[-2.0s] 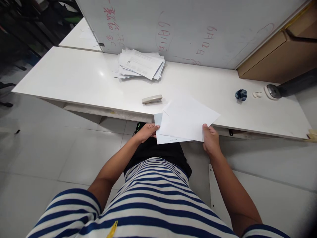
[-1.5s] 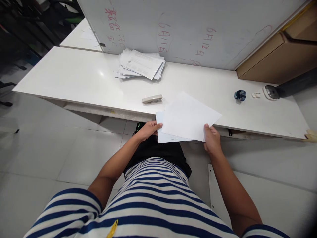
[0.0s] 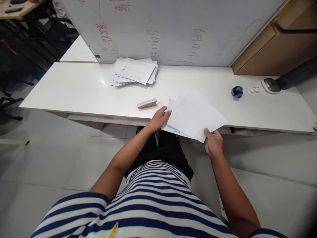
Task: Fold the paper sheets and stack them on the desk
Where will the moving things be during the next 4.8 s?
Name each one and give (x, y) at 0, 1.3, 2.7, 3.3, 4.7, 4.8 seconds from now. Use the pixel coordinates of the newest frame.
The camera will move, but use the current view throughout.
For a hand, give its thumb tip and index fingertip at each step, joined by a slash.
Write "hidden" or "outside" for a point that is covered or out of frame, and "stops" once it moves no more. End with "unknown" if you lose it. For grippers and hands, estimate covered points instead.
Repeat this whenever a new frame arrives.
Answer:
white paper sheets: (195, 117) (189, 101) (179, 72) (179, 112) (168, 116) (172, 116)
light blue sheet with red stamp: (171, 128) hidden hidden (184, 85) stops
left hand: (172, 111)/(172, 112) (170, 104)/(169, 100) (148, 101)/(150, 101) (149, 92)/(148, 90) (152, 96)/(149, 92) (151, 95)/(149, 92)
right hand: (205, 128)/(207, 127) (200, 109)/(205, 106) (185, 89)/(186, 86) (190, 120)/(191, 118) (180, 121)/(182, 122) (184, 123)/(185, 122)

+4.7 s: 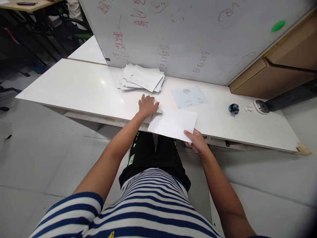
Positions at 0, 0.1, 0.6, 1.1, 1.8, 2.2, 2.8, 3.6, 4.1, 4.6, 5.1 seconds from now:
white paper sheets: (173, 124) (177, 124) (183, 126) (182, 61) (140, 75) (140, 75) (140, 75) (140, 75) hidden hidden hidden
light blue sheet with red stamp: (189, 97) (189, 97) (189, 97) (189, 97) (189, 97) (192, 120) (174, 118) (186, 113) (142, 75) (140, 74) (151, 75)
messy pile of papers: (142, 79) (142, 79) (142, 79) (142, 79) (142, 79) (142, 79) (142, 79) (142, 79) (142, 79) (145, 80) (156, 80)
right hand: (184, 130)/(185, 131) (188, 132)/(188, 131) (196, 133)/(196, 131) (190, 72)/(192, 69) (183, 106)/(186, 102) (184, 134)/(184, 125) (171, 132)/(165, 124) (187, 119)/(184, 116) (133, 76)/(134, 77) (114, 83)/(116, 83) (128, 84)/(129, 85)

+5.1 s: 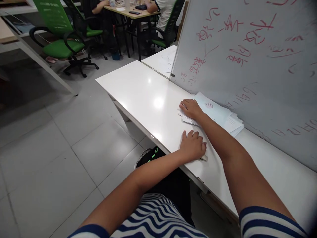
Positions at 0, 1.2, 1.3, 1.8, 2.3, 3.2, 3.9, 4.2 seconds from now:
light blue sheet with red stamp: (212, 109) (263, 152) (261, 148) (261, 153) (261, 152) (260, 150) stops
messy pile of papers: (213, 115) (266, 162) stops
right hand: (181, 106)/(180, 106) (245, 148)/(248, 138) (244, 155)/(252, 146) (255, 166)/(251, 158) (248, 161)/(250, 156) (236, 149)/(243, 151) (236, 148)/(243, 153) (243, 149)/(244, 151)

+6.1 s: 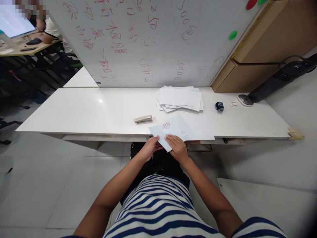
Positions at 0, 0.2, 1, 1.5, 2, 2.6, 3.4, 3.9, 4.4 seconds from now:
white paper sheets: hidden hidden hidden hidden hidden (172, 95) (166, 132) (173, 121) (168, 122)
left hand: (160, 134)/(164, 137) (160, 134)/(162, 138) (164, 139)/(164, 137) (161, 140)/(161, 138) (161, 141)/(159, 139) (159, 140)/(157, 138) (154, 135)/(157, 134) (153, 124)/(153, 122) (160, 126)/(160, 126)
right hand: (169, 144)/(162, 137) (179, 143)/(177, 131) (188, 138)/(186, 123) (177, 106)/(178, 99) (162, 104)/(162, 101) (171, 97)/(170, 97) (181, 134)/(192, 121) (185, 122)/(187, 119) (175, 129)/(175, 127)

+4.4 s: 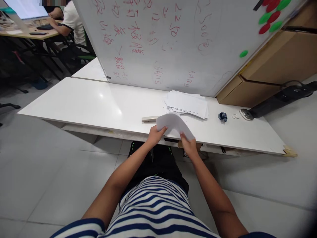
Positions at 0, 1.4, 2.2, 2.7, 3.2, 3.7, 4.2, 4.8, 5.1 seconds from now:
white paper sheets: (175, 126) (171, 130) (176, 133) (190, 141) (188, 141) (150, 90) (132, 98) (136, 98) (136, 98)
left hand: (168, 128)/(167, 128) (155, 112)/(152, 107) (156, 112)/(153, 106) (156, 112)/(152, 106) (156, 112)/(152, 106) (156, 111)/(152, 110) stops
right hand: (182, 133)/(181, 131) (176, 137)/(176, 137) (178, 139)/(178, 138) (197, 149)/(199, 147) (194, 150)/(197, 148) (159, 94)/(161, 94) (146, 96)/(151, 94) (181, 107)/(180, 107) (183, 109)/(182, 107)

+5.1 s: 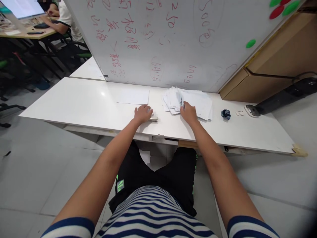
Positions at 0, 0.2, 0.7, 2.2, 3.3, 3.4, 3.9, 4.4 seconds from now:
bunch of white and printed blue sheets: (185, 100) (188, 100) (187, 100) hidden (199, 116) (197, 112) (182, 105) (183, 107)
left hand: (152, 109)/(151, 108) (152, 109)/(151, 108) (152, 109)/(151, 108) (181, 110)/(178, 100) (174, 104)/(167, 110) (173, 101)/(168, 103) (173, 106)/(166, 101) (173, 112)/(170, 106)

